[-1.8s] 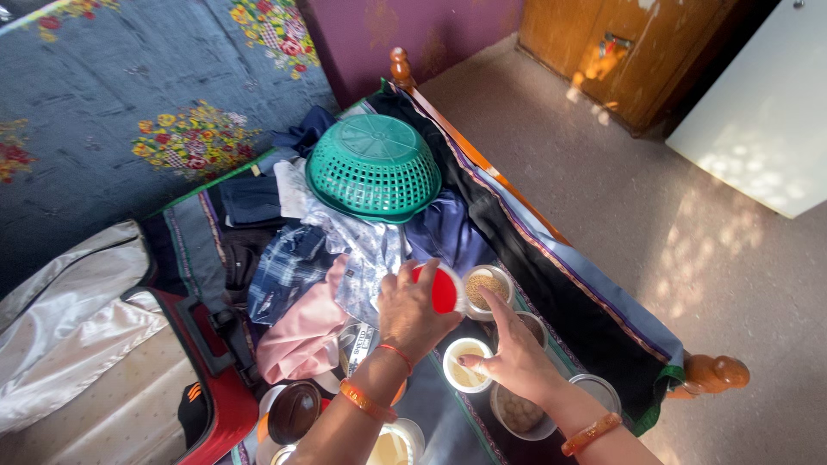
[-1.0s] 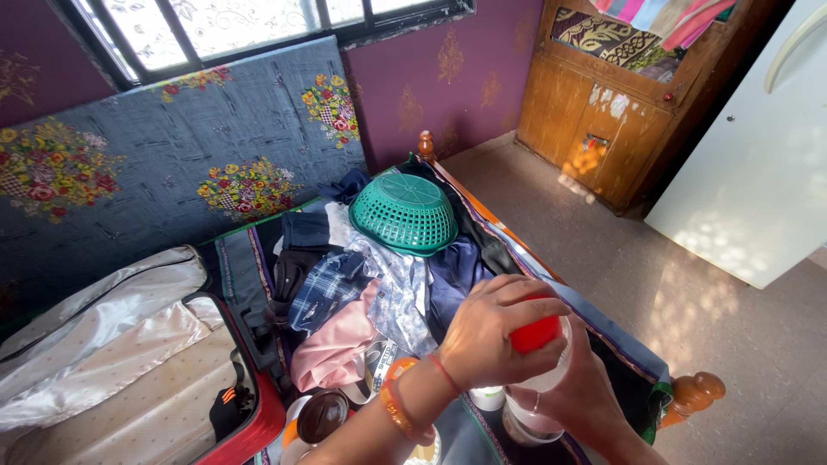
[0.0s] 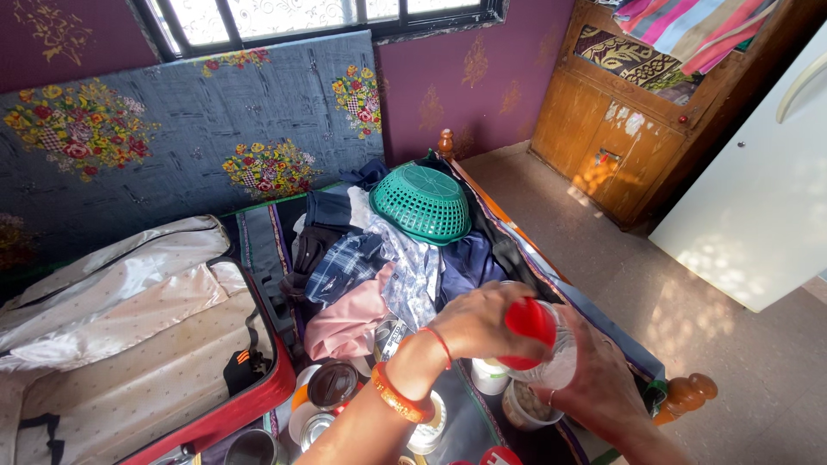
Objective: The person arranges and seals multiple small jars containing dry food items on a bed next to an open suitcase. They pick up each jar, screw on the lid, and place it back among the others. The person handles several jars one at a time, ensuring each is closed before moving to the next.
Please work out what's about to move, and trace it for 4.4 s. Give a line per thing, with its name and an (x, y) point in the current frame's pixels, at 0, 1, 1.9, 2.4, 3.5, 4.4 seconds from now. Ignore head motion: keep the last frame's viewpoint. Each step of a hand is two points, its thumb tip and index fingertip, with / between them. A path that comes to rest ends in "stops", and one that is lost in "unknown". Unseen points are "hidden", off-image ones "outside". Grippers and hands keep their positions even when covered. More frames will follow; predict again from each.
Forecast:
clear ribbed jar of white powder: (549, 355) (481, 367) (341, 405) (399, 388) (480, 305) (472, 304)
plain red lid: (527, 331) (467, 332) (325, 436) stops
left hand: (558, 360)/(526, 292) (479, 349)/(449, 317) (324, 364)/(291, 357) (385, 381)/(382, 360) (458, 320)/(450, 310) (439, 382)/(418, 334)
right hand: (526, 391)/(564, 298) (478, 401)/(496, 308) (376, 438)/(369, 345) (409, 434)/(418, 342) (509, 345)/(511, 303) (484, 359)/(481, 324)

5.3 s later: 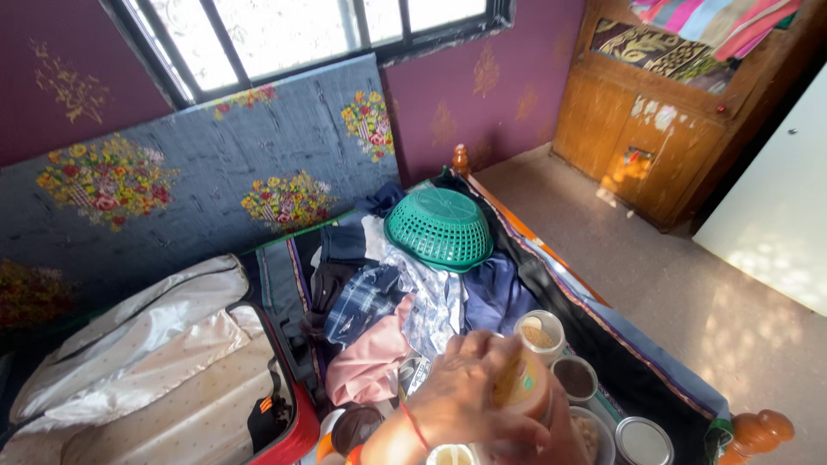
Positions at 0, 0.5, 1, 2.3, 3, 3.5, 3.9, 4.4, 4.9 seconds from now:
clear jar of sachets: (527, 407) (537, 428) (533, 433) (538, 449) (538, 439) (533, 421) (509, 411) (479, 409) (447, 377)
orange lid: (519, 381) (527, 430) (519, 420) (513, 445) (504, 438) (473, 403) (452, 419) (437, 405) (411, 376)
left hand: (541, 443)/(515, 331) outside/(554, 398) outside/(516, 354) (550, 455)/(480, 349) (552, 420)/(483, 365) (465, 367)/(470, 360) (444, 377)/(472, 372) (426, 371)/(436, 367) (401, 352)/(411, 359)
right hand: (471, 427)/(516, 336) (480, 445)/(527, 352) (494, 455)/(559, 370) outside/(554, 382) outside/(552, 382) outside/(564, 380) outside/(539, 366) (483, 444)/(507, 409) (457, 398)/(463, 387)

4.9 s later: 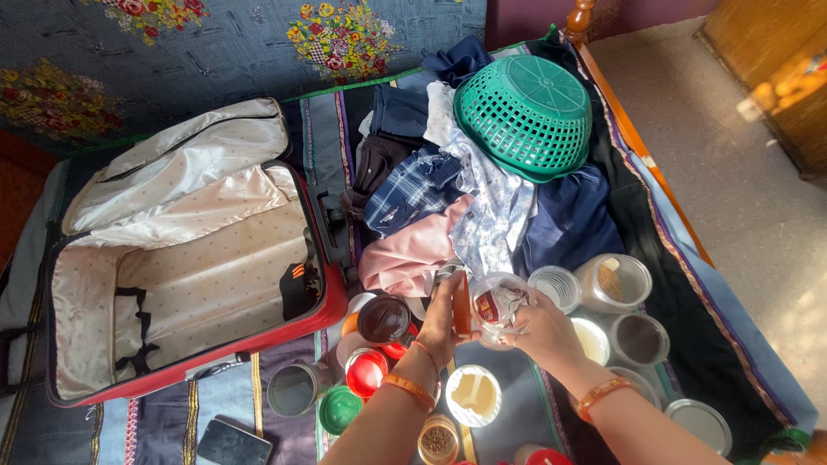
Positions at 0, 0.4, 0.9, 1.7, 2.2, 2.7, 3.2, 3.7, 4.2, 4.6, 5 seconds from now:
orange lid: (460, 304) (458, 303) (456, 315) (358, 377) (348, 404) stops
red lid with white fork design: (547, 459) (547, 459) (547, 459) (547, 459) (547, 459) (565, 462) (563, 458) (721, 448) outside (665, 464) (692, 444)
left hand: (455, 275)/(463, 281) (439, 277)/(465, 287) (436, 291)/(461, 297) (366, 374)/(371, 372) (443, 382)/(448, 378) outside/(563, 442) outside/(591, 453) outside/(780, 447) outside outside/(680, 440) outside/(741, 422)
right hand: (507, 339)/(517, 329) (498, 325)/(504, 319) (498, 335)/(492, 310) (454, 405)/(445, 381) (525, 435)/(520, 407) outside/(588, 458) outside outside/(750, 443) outside/(638, 428) outside/(654, 439) outside/(730, 404)

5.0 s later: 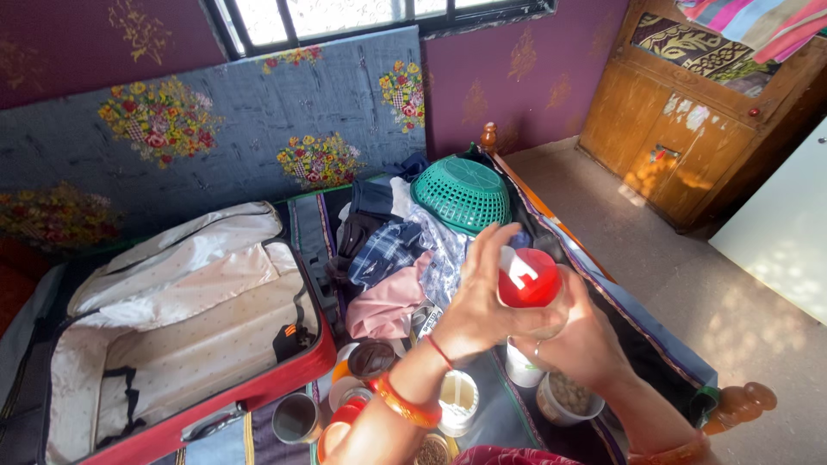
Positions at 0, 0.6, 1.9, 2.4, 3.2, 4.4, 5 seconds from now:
clear jar of beige powder: (536, 310) (545, 325) (436, 372) (429, 367) (509, 381) stops
red lid with white fork design: (527, 278) (524, 308) (358, 385) (364, 392) (373, 403) stops
left hand: (552, 324)/(510, 226) (539, 348)/(524, 268) (372, 382)/(328, 362) (400, 345)/(390, 338) (486, 369)/(495, 360) (521, 422)/(514, 404) (605, 401)/(611, 386)
right hand: (518, 342)/(548, 269) (526, 362)/(546, 276) (440, 416)/(439, 336) (435, 409)/(430, 330) (506, 413)/(528, 351) (523, 418)/(531, 387) (620, 418)/(620, 370)

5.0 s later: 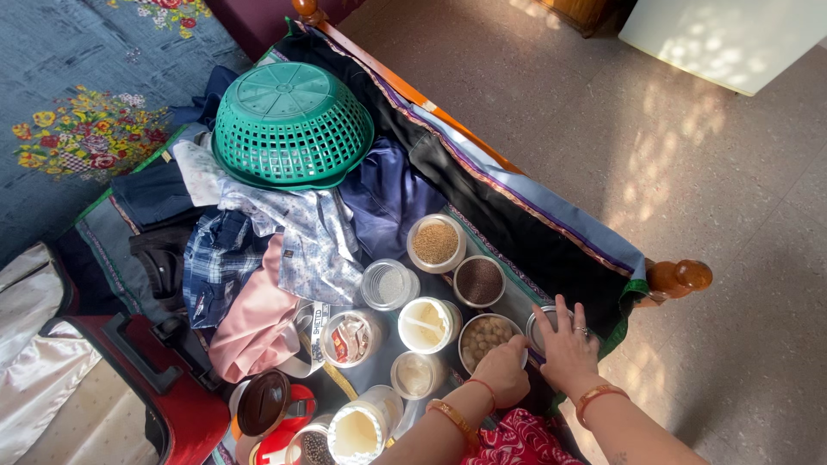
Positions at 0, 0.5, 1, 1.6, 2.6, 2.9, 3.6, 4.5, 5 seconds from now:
steel canister: (549, 331) (550, 318) (402, 394) outside outside outside outside (458, 450) (557, 329)
steel canister lid: (552, 327) (568, 317) (483, 379) outside outside outside (250, 436) outside outside
left hand: (521, 374)/(526, 343) (520, 390)/(510, 342) (328, 405)/(354, 349) outside outside outside (238, 461)/(224, 461) (429, 457)/(422, 415) (534, 347)/(524, 321)
right hand: (544, 369)/(536, 307) (551, 348)/(581, 285) (413, 459)/(480, 320) outside outside outside outside outside (531, 402)/(536, 357)

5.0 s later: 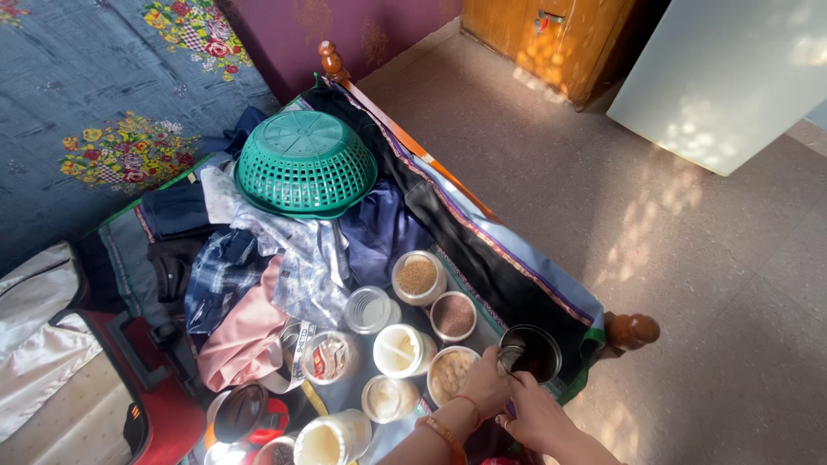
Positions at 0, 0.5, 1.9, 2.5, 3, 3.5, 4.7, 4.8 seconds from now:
orange lid: outside outside outside outside outside outside (143, 464) (147, 461)
steel canister: (527, 355) (502, 336) (481, 345) (481, 345) (481, 345) hidden hidden hidden
small jar of brown seeds: hidden hidden outside (424, 429) outside hidden hidden hidden
dark brown lid: (240, 412) (240, 412) (240, 412) (240, 412) (240, 412) (239, 388) (234, 426) (234, 427)
left hand: (506, 369)/(500, 347) (480, 369)/(477, 343) outside outside outside outside (235, 443)/(197, 439) (239, 440)/(200, 435)
right hand: (501, 422)/(510, 382) (505, 394)/(503, 371) outside outside/(430, 449) outside (254, 434)/(237, 397) (231, 408)/(244, 353) (227, 416)/(242, 365)

